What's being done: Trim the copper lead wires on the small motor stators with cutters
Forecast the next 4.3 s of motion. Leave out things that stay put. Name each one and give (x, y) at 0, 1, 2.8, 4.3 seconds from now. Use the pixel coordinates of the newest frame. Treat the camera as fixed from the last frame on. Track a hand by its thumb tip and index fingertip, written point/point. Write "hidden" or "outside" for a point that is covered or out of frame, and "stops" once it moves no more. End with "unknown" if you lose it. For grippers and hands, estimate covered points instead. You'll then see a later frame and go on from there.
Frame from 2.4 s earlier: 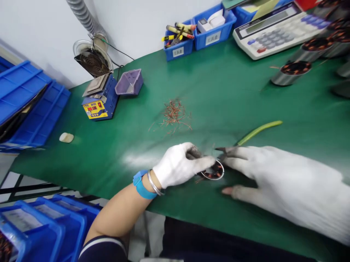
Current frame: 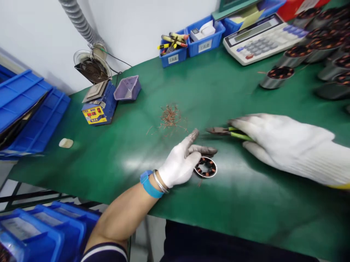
small motor stator with copper windings: (206, 167) (206, 169) (205, 159) (206, 164)
green-handled wire cutters: (234, 132) (243, 143) hidden (257, 137)
left hand: (210, 153)/(198, 130) (208, 154)/(200, 130) (184, 140)/(171, 120) (208, 162)/(201, 133)
right hand: (242, 136)/(231, 125) (250, 150)/(235, 138) unknown

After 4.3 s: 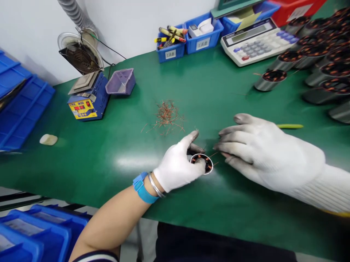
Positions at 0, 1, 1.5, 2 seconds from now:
small motor stator with copper windings: (202, 164) (202, 170) (200, 166) (328, 89)
left hand: (204, 163)/(197, 132) (189, 149)/(185, 132) (188, 150)/(189, 137) (187, 147)/(186, 134)
right hand: (224, 152)/(216, 151) (230, 170)/(224, 158) (209, 174)/(199, 167) (299, 92)/(322, 88)

